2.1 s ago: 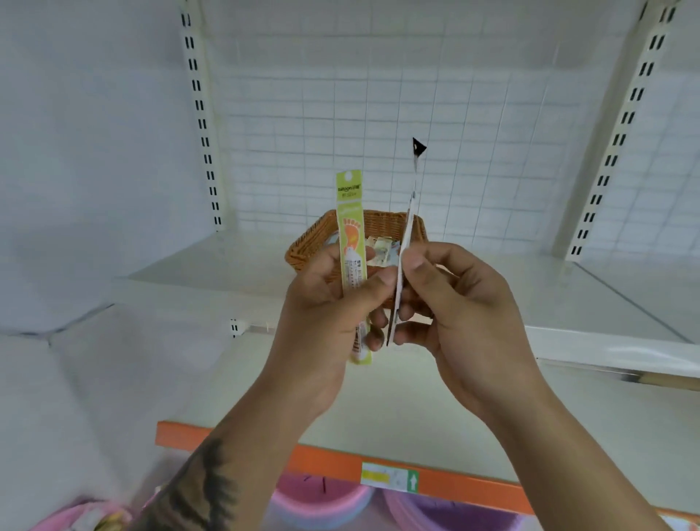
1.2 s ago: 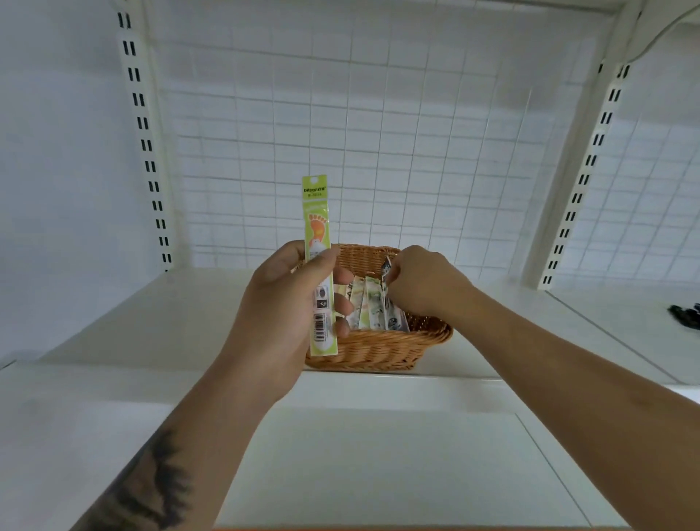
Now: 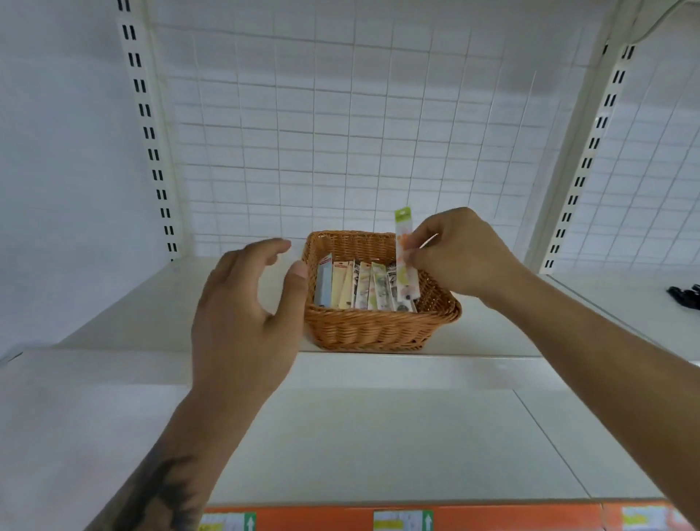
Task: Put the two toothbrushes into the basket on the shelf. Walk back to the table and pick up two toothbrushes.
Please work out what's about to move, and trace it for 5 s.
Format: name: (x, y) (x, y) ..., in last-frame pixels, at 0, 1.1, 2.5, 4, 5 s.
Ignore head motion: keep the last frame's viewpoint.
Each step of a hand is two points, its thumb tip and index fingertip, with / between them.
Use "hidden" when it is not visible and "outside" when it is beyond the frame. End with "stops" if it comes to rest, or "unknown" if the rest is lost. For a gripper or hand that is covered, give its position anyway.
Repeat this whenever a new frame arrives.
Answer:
green toothbrush packet with footprint: (407, 254) (389, 290) hidden hidden hidden
left hand: (301, 262)/(290, 243) (281, 363)/(278, 335) unknown
right hand: (406, 251)/(404, 252) (382, 276)/(395, 283) unknown

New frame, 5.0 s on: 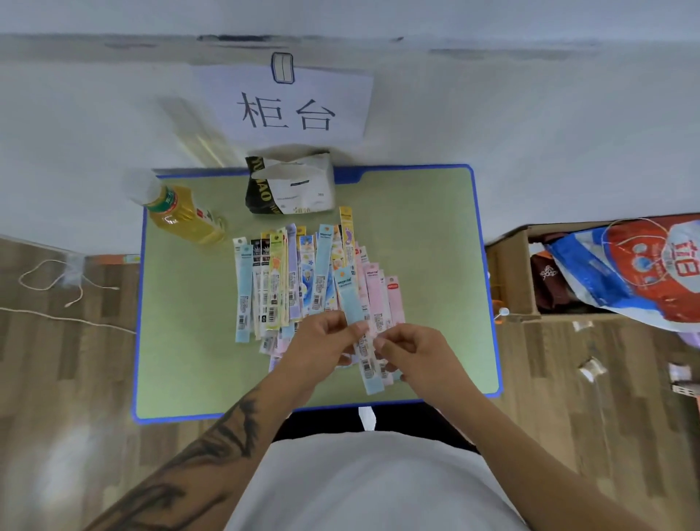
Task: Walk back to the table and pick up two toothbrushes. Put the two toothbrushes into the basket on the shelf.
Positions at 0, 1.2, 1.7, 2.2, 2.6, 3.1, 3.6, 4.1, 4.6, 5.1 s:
light blue toothbrush packet: (359, 330) (518, 408) outside outside outside outside hidden hidden hidden hidden
pink toothbrush packet with red logo: (398, 319) (595, 449) outside outside outside outside hidden hidden hidden hidden
left hand: (364, 324)/(367, 328) (519, 425)/(536, 423) outside outside outside outside unknown
right hand: (377, 342)/(376, 349) (596, 457)/(590, 456) outside outside outside outside unknown

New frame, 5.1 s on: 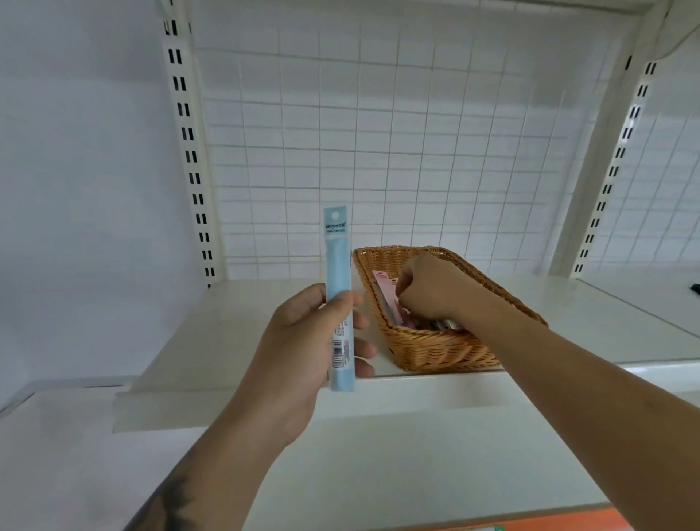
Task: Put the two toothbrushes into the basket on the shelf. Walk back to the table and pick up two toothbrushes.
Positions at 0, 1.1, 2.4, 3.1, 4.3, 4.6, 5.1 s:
light blue toothbrush packet: (339, 299) (417, 275) (435, 320) hidden hidden hidden hidden
left hand: (347, 296)/(363, 303) (381, 329)/(376, 315) (370, 514)/(333, 438) unknown
right hand: (407, 309)/(400, 310) (430, 270)/(423, 263) (423, 476)/(414, 403) unknown

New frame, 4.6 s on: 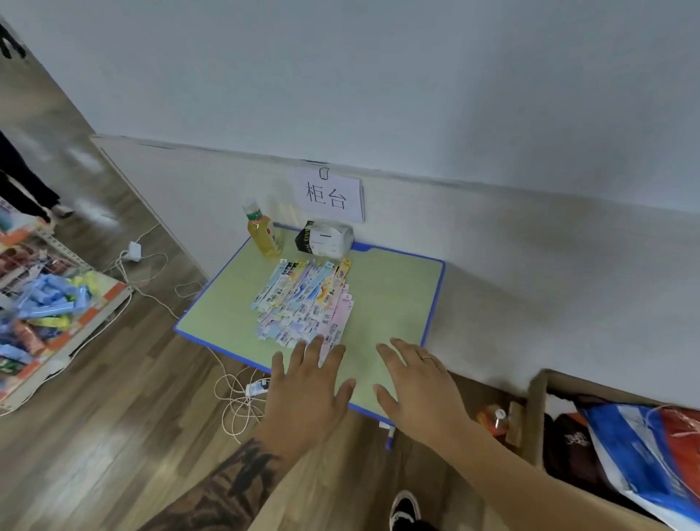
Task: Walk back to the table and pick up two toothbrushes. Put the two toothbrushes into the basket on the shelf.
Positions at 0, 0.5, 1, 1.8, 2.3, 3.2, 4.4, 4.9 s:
plain lilac-pink toothbrush packet: hidden (334, 320) (334, 320) (313, 302) (300, 303) (339, 326) outside outside
light blue toothbrush packet with red label: hidden hidden hidden hidden (327, 361) (337, 357) outside hidden
white toothbrush packet: hidden hidden (341, 327) (341, 327) (333, 330) (349, 327) (367, 447) hidden
left hand: (349, 387)/(335, 366) (343, 331)/(336, 316) (316, 303)/(317, 287) (316, 291)/(314, 293) (308, 294)/(306, 295) (339, 320)/(347, 322) outside unknown
right hand: (375, 380)/(379, 339) (362, 347)/(371, 326) (331, 323)/(343, 327) (306, 305)/(308, 313) (335, 331)/(342, 342) (351, 343)/(355, 346) outside unknown

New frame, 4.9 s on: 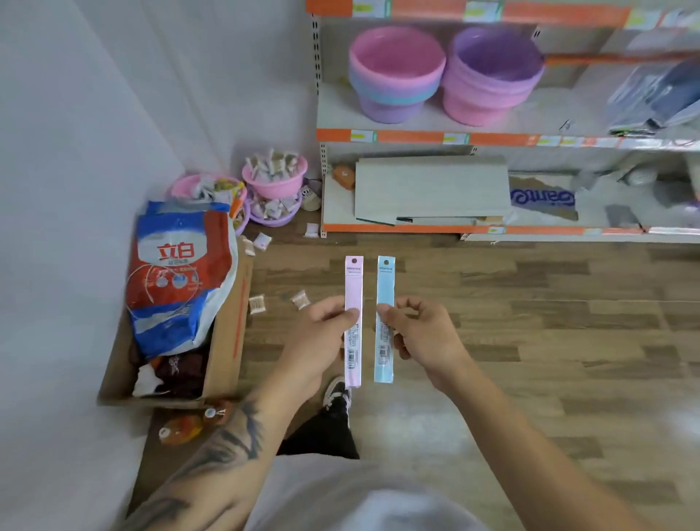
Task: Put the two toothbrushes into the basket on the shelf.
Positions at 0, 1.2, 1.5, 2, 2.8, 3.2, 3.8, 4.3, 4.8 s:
plain lilac-pink toothbrush packet: (353, 321) outside outside outside outside outside outside outside outside
light blue toothbrush packet with red label: (385, 319) outside outside outside outside outside outside hidden hidden
left hand: (354, 314)/(366, 304) outside outside outside outside outside outside outside outside
right hand: (381, 307)/(381, 318) outside outside outside outside outside outside outside outside

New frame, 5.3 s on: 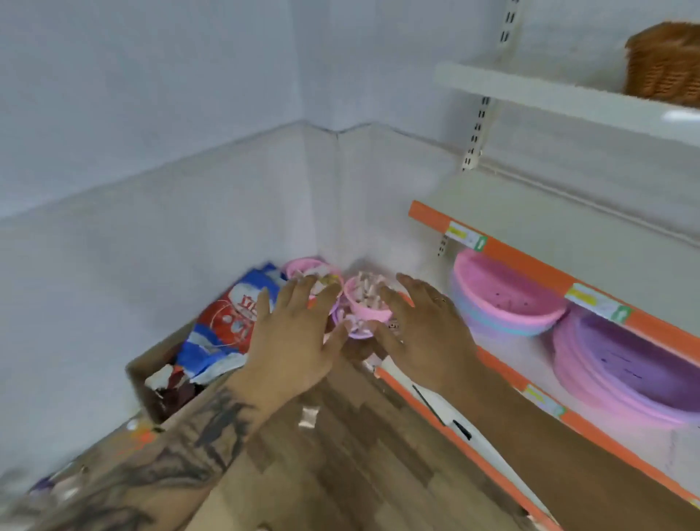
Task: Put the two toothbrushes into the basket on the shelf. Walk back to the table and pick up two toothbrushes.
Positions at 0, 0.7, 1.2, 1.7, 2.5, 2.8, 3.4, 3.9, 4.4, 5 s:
left hand: (342, 329)/(332, 296) outside outside outside outside outside outside outside outside outside
right hand: (378, 322)/(383, 299) outside outside outside outside outside outside outside outside outside

